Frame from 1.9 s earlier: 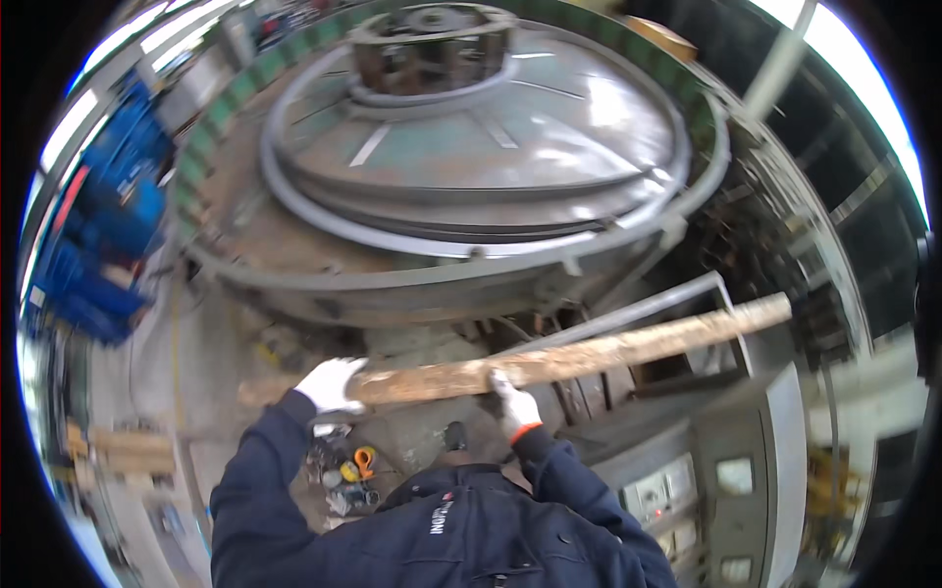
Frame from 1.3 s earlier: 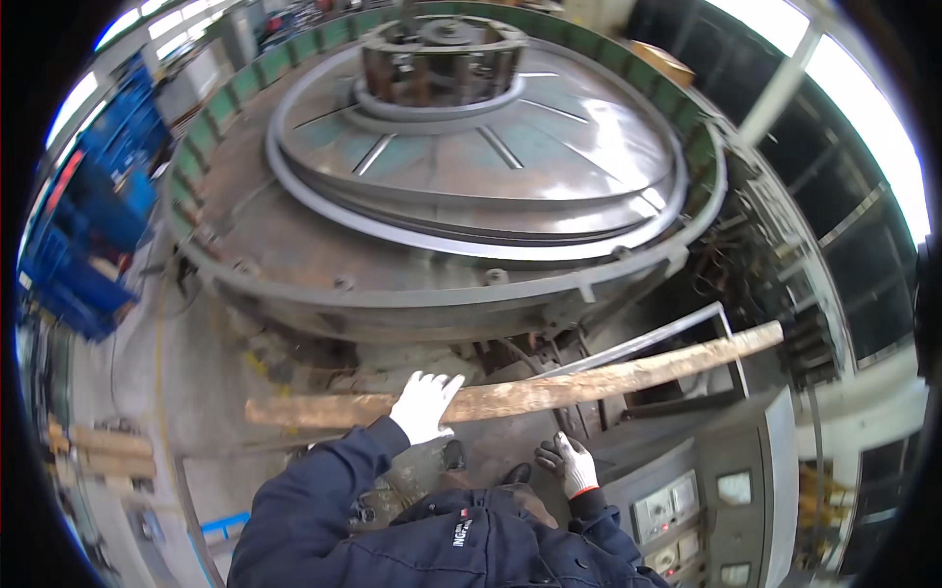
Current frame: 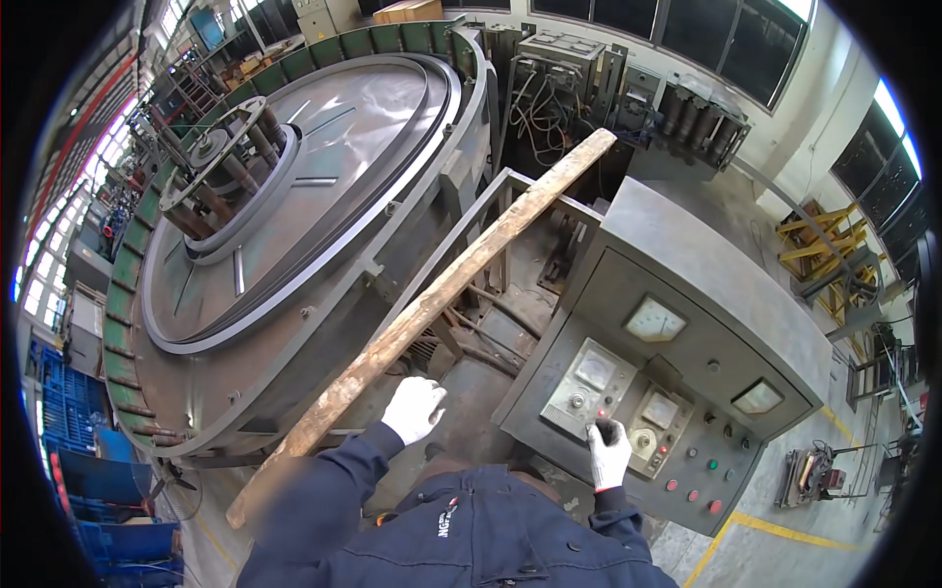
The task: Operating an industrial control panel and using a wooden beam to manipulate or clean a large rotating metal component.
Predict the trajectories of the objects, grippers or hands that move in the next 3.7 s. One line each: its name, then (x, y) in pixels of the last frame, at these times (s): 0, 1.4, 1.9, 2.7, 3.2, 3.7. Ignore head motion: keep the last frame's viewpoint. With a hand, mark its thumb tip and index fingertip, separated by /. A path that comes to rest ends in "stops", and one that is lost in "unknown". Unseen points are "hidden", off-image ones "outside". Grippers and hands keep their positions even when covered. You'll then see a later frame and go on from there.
long wooden beam: (412, 319) (412, 319) (412, 319) (412, 319) (410, 323) (381, 368)
left hand: (441, 412)/(440, 397) (546, 409)/(561, 382) (563, 416)/(571, 395) (574, 412)/(581, 392) (345, 421)/(307, 380) (293, 488)/(262, 456)
right hand: (592, 428)/(599, 425) (625, 438)/(639, 437) (635, 446)/(654, 441) (646, 436)/(667, 433) (600, 399)/(611, 381) (409, 368)/(411, 365)

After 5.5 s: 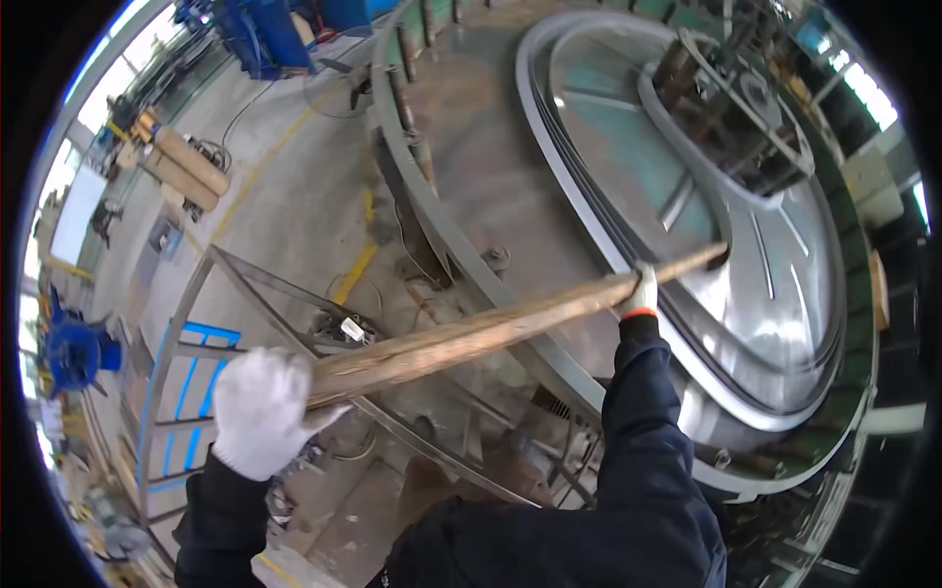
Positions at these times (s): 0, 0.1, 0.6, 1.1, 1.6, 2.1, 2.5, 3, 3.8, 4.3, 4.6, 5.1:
long wooden beam: (567, 306) (558, 310) (624, 286) (710, 282) (680, 335) (640, 341) (650, 421) (543, 495) (559, 507) (548, 496) (550, 492) (643, 516)
left hand: (303, 409)/(271, 369) (284, 426)/(246, 388) (485, 361)/(444, 322) (704, 308)/(674, 297) (610, 425)/(567, 396) (391, 476)/(370, 437) (291, 452)/(305, 408) (338, 414)/(377, 374) (483, 534)/(537, 513) (503, 526)/(546, 512) (504, 525)/(553, 510) (535, 528)/(583, 518)
right hand: (621, 256)/(603, 262) (629, 273)/(604, 273) (632, 310)/(602, 289) (715, 280)/(692, 272) (705, 340)/(683, 326) (628, 380)/(608, 354) (670, 498)/(657, 458) (533, 521)/(534, 511) (527, 567)/(530, 553) outside outside outside

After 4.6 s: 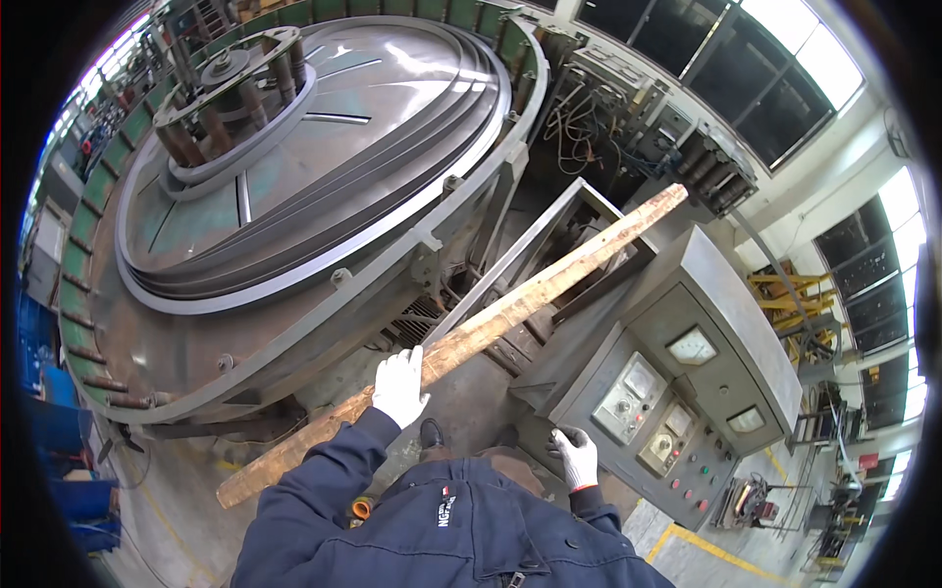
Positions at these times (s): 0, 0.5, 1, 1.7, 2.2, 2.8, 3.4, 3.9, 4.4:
long wooden beam: (456, 347) (564, 276) (556, 250) (586, 262) (505, 318) (512, 312) (521, 306) (511, 312) (509, 315)
left hand: (428, 395)/(416, 347) (444, 367)/(434, 320) (424, 347)/(419, 298) (469, 360)/(453, 318) stops
right hand: (559, 434)/(561, 429) (617, 445)/(622, 445) (647, 446)/(664, 449) (647, 447)/(657, 450) (657, 446)/(671, 445) stops

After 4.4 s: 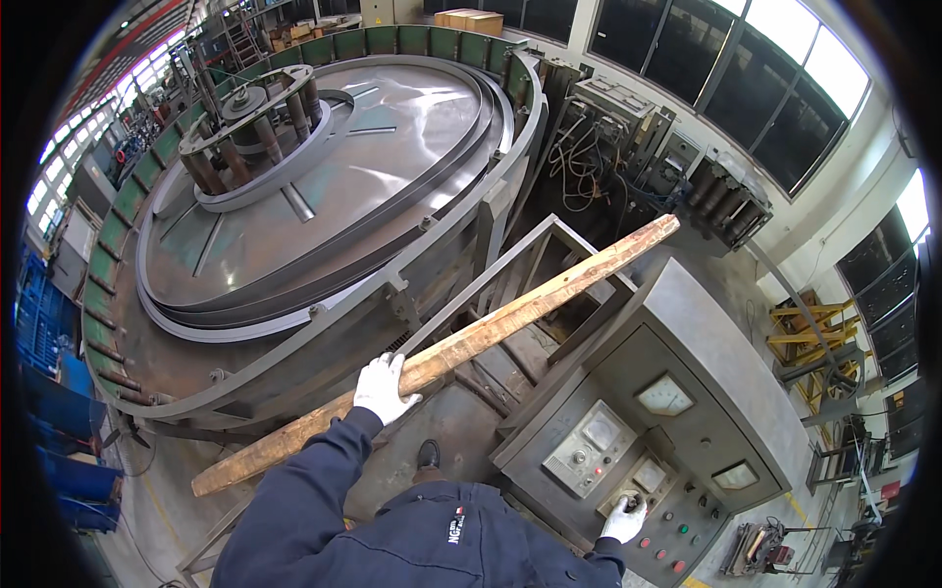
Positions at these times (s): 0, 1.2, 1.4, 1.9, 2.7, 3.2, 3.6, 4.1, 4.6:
long wooden beam: (445, 356) (448, 351) (447, 349) (449, 349) (449, 351) (460, 343) stops
left hand: (417, 397)/(399, 356) (416, 398)/(397, 354) (413, 397)/(395, 354) (412, 397)/(395, 354) (416, 399)/(396, 355) (490, 405)/(494, 379) (566, 467)/(570, 449) (571, 465)/(569, 456) (579, 462)/(575, 460)

